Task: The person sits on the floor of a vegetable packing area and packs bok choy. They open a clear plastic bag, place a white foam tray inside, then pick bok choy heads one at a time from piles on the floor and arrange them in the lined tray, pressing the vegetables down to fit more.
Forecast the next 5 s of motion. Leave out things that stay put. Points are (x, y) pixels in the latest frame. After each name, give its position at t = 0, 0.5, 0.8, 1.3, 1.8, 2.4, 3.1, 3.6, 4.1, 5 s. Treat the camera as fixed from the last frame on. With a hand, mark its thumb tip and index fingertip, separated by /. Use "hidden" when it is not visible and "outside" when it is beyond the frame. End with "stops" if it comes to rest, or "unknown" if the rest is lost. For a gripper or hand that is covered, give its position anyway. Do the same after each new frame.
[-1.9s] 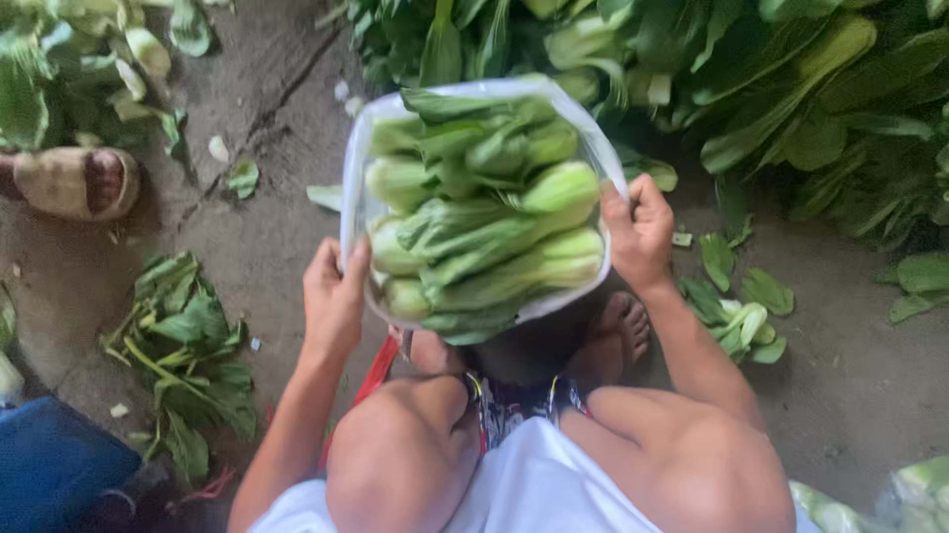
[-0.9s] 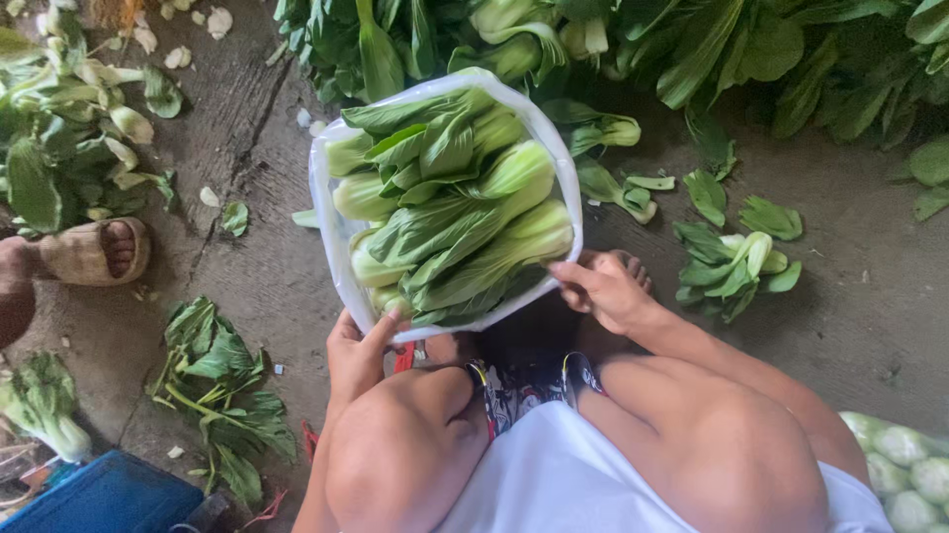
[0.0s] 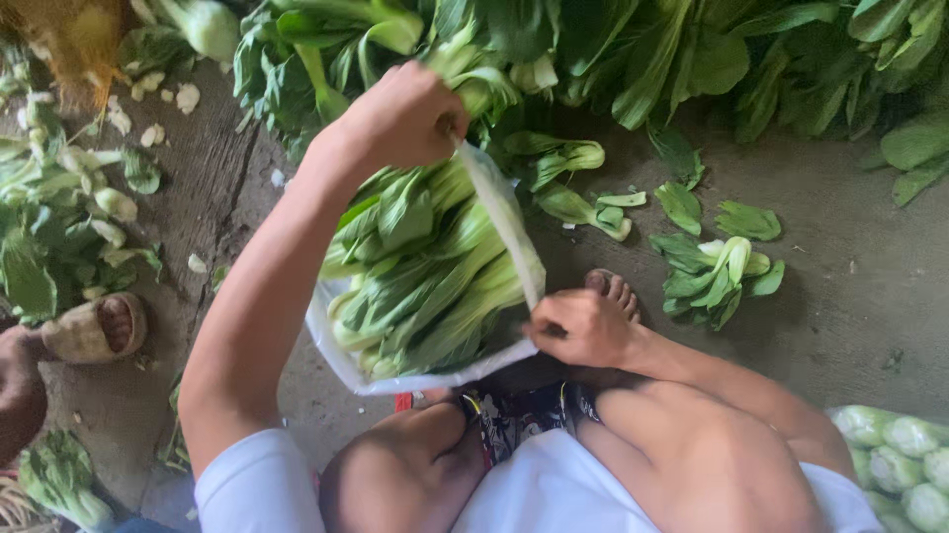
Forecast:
clear plastic bag of bok choy: (427, 266) (468, 259) (468, 259) (468, 259) (468, 259) (468, 259) (468, 259) (468, 259) (468, 259) (446, 224)
pale green bok choy head: hidden hidden hidden (535, 99) (711, 117) (763, 20) (399, 63) (519, 111) (437, 141) (211, 180)
large broad-leaved bok choy head: hidden hidden (637, 7) (679, 201) (813, 208) (804, 99) (446, 180) (528, 232) (418, 287) (242, 248)
medium bok choy head: hidden hidden hidden hidden hidden hidden (582, 158) (642, 132) (482, 184) (248, 186)
left hand: (444, 142)/(455, 132) outside outside (504, 107)/(535, 56) (702, 177)/(712, 79) (713, 220)/outside (449, 243)/(399, 59) (528, 291)/(462, 56) (506, 340)/(404, 103) (289, 120)/(309, 145)

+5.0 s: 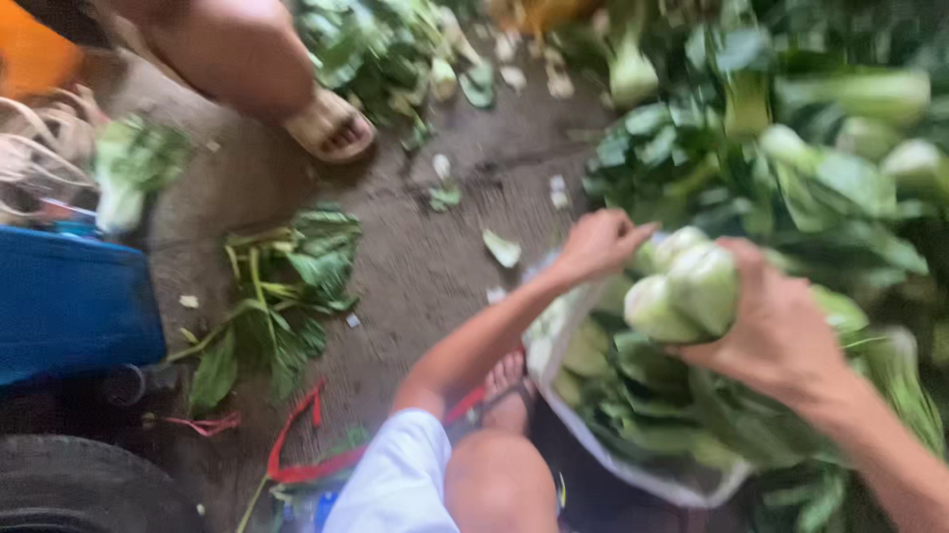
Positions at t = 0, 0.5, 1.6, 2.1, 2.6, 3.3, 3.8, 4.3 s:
clear plastic bag of bok choy: (645, 378) (658, 377) (649, 378) (633, 369) (665, 351) (666, 366) (654, 381) (624, 362)
pale green bok choy head: (675, 255) (649, 293) (686, 306) stops
large broad-leaved bok choy head: (664, 314) (668, 345) (652, 389) (693, 402) stops
medium bok choy head: (706, 289) hidden (663, 345) (671, 341) stops
white-stemmed bok choy head: hidden hidden hidden hidden (866, 433) (612, 424) (663, 486) (663, 486)
left hand: (653, 229)/(626, 243) (670, 239)/(651, 251) (582, 321)/(595, 306) (553, 385)/(530, 337) (554, 376)/(555, 373) (555, 434)/(557, 410) (561, 446)/(583, 382) (592, 460)/(637, 458)
right hand: (669, 349)/(725, 240) (631, 338)/(682, 257) (573, 399)/(599, 362) unknown

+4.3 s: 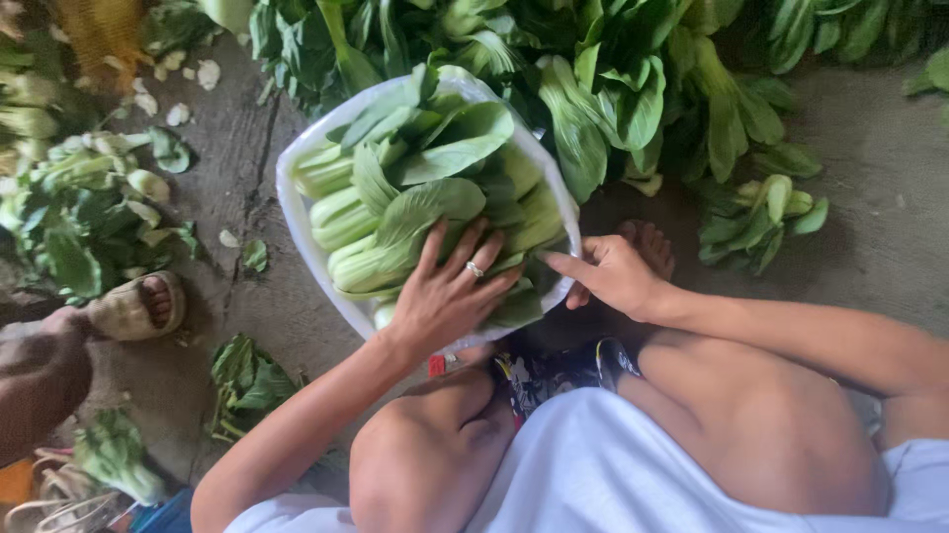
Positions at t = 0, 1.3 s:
clear plastic bag of bok choy: (430, 207) (425, 238)
left hand: (494, 298)/(517, 261) (556, 109)/(564, 92)
right hand: (556, 261)/(555, 274) (558, 106)/(583, 4)

